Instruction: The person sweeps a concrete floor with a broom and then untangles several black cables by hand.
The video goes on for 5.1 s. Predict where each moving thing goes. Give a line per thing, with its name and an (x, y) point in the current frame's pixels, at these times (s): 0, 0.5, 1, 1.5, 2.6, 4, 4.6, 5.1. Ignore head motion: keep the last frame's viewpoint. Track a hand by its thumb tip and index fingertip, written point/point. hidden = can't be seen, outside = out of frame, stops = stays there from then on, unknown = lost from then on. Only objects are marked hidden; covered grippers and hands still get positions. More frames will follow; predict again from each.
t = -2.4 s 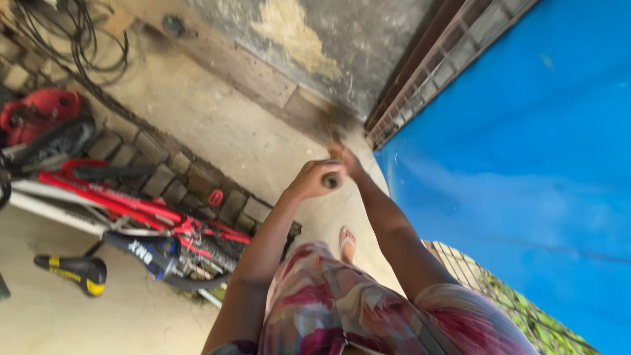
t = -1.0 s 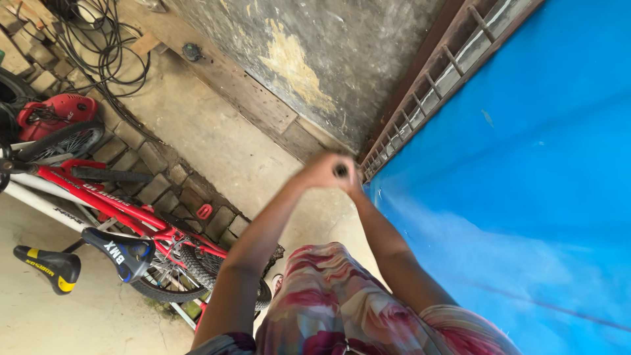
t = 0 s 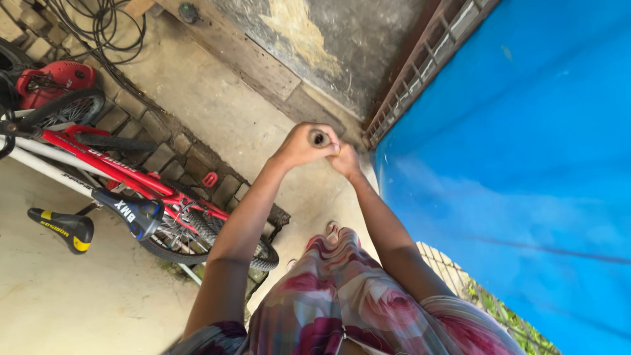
stick broom with yellow bamboo handle: (330, 147) (330, 197) (331, 238) (354, 254) (267, 314) (235, 311) (245, 221) (238, 190)
left hand: (333, 152)/(334, 151) (323, 208)/(323, 205) (322, 256)/(323, 251) (369, 304)/(369, 298) outside/(249, 348) outside (235, 265)/(231, 257) (233, 199)/(226, 195)
right hand: (327, 154)/(328, 147) (326, 196)/(330, 185) (322, 233)/(330, 224) (347, 244)/(347, 238) (266, 291)/(262, 277) (243, 292)/(242, 281) (252, 216)/(252, 208) (237, 196)/(234, 193)

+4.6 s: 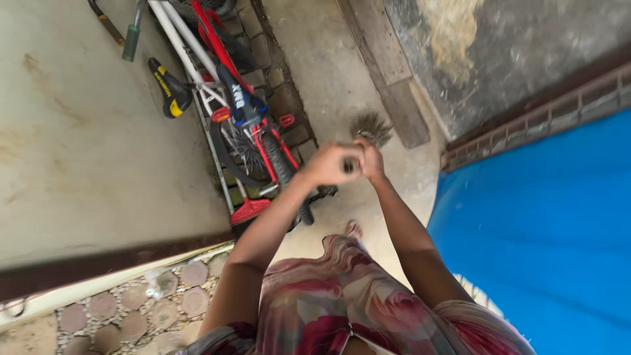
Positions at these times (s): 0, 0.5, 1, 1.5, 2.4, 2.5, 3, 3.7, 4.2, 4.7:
stick broom with yellow bamboo handle: (361, 150) (371, 114) (362, 79) (294, 23) outside outside outside outside outside outside
left hand: (358, 175)/(358, 166) (392, 113)/(382, 109) (385, 73)/(381, 70) (314, 13)/(302, 15) outside outside outside outside outside outside
right hand: (350, 155)/(354, 149) (345, 131)/(342, 127) (347, 102)/(343, 96) (296, 59)/(294, 64) (283, 24)/(276, 15) (283, 8)/(275, 1) outside outside outside outside

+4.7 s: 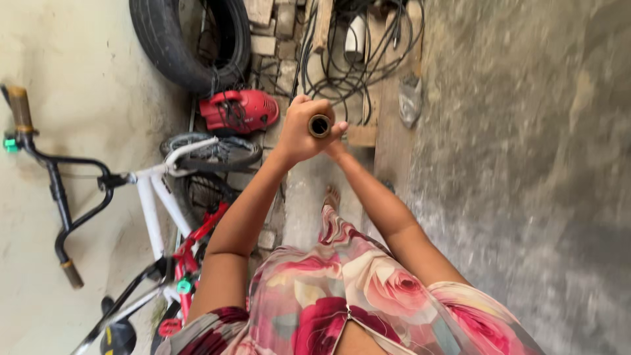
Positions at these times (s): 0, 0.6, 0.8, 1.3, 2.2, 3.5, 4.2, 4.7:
stick broom with yellow bamboo handle: (319, 126) (256, 44) (247, 23) (202, 5) (166, 35) (170, 39) stops
left hand: (344, 129)/(326, 125) outside outside outside outside (294, 17)/(297, 20) (362, 13)/(363, 16) (346, 13)/(347, 12)
right hand: (304, 126)/(306, 120) (241, 19)/(236, 6) (234, 8)/outside outside (197, 13)/(194, 9) outside (370, 14)/(375, 19) (354, 23)/(372, 27)

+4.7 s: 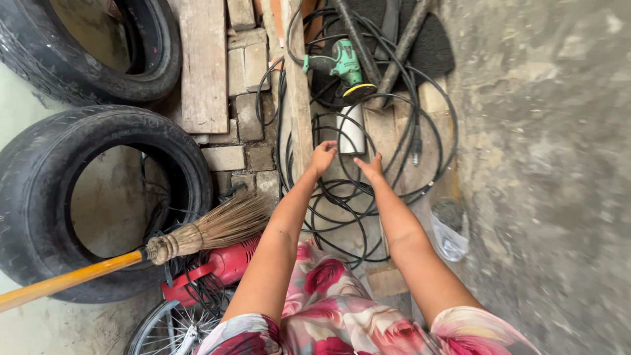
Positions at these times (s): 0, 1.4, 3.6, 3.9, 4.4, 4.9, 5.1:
left hand: (338, 148)/(338, 140) (327, 165)/(334, 159) (419, 84)/(399, 69) (392, 55)/(388, 47) outside outside outside
right hand: (352, 156)/(379, 148) (360, 201)/(364, 202) unknown

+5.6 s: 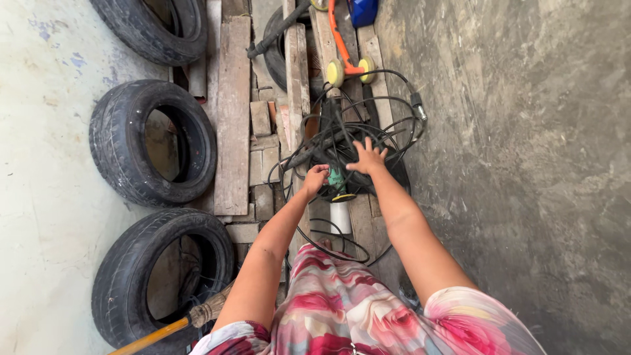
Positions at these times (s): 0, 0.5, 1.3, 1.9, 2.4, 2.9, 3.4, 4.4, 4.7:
tangled bundle of black cables: (347, 148) (347, 148) (353, 223) (338, 218) (338, 218) (338, 218) (341, 216) (363, 245) (354, 247)
left hand: (328, 169)/(330, 164) (346, 173)/(347, 167) (360, 245)/(360, 236) (341, 284)/(341, 276) (345, 272)/(339, 265) (345, 251)/(344, 247) (351, 256)/(356, 254) (379, 241)/(390, 232) (366, 213)/(381, 216)
right hand: (349, 167)/(357, 139) (360, 162)/(377, 138) (411, 226)/(420, 217) (379, 282)/(390, 275) (387, 266)/(412, 265) (389, 250)/(419, 247) (390, 248)/(407, 248) (404, 191)/(397, 195) (408, 218)/(407, 207)

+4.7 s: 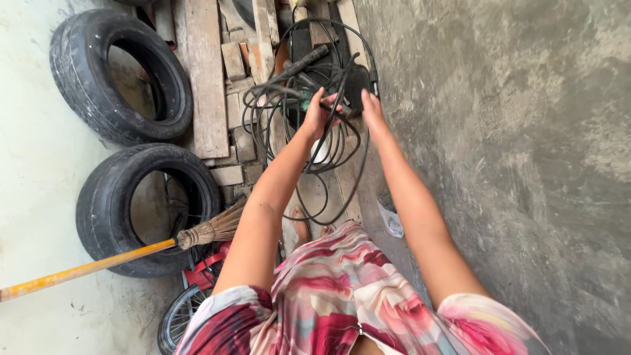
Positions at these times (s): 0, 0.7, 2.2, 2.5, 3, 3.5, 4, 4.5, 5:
tangled bundle of black cables: (311, 118) (290, 107) (300, 37) (301, 40) (308, 37) (299, 31) (300, 30) (327, 42) (329, 34)
left hand: (322, 90)/(339, 96) (333, 79)/(337, 77) outside outside outside (287, 112)/(260, 129) (297, 100)/(305, 110) (340, 88)/(349, 103) (350, 77)/(359, 89)
right hand: (363, 94)/(366, 94) (339, 31)/(337, 32) (303, 11)/(306, 7) (289, 18)/(307, 19) (322, 17)/(319, 16) (330, 3)/(328, 0) (332, 6)/(329, 2) (349, 9)/(345, 3) (360, 15)/(356, 7)

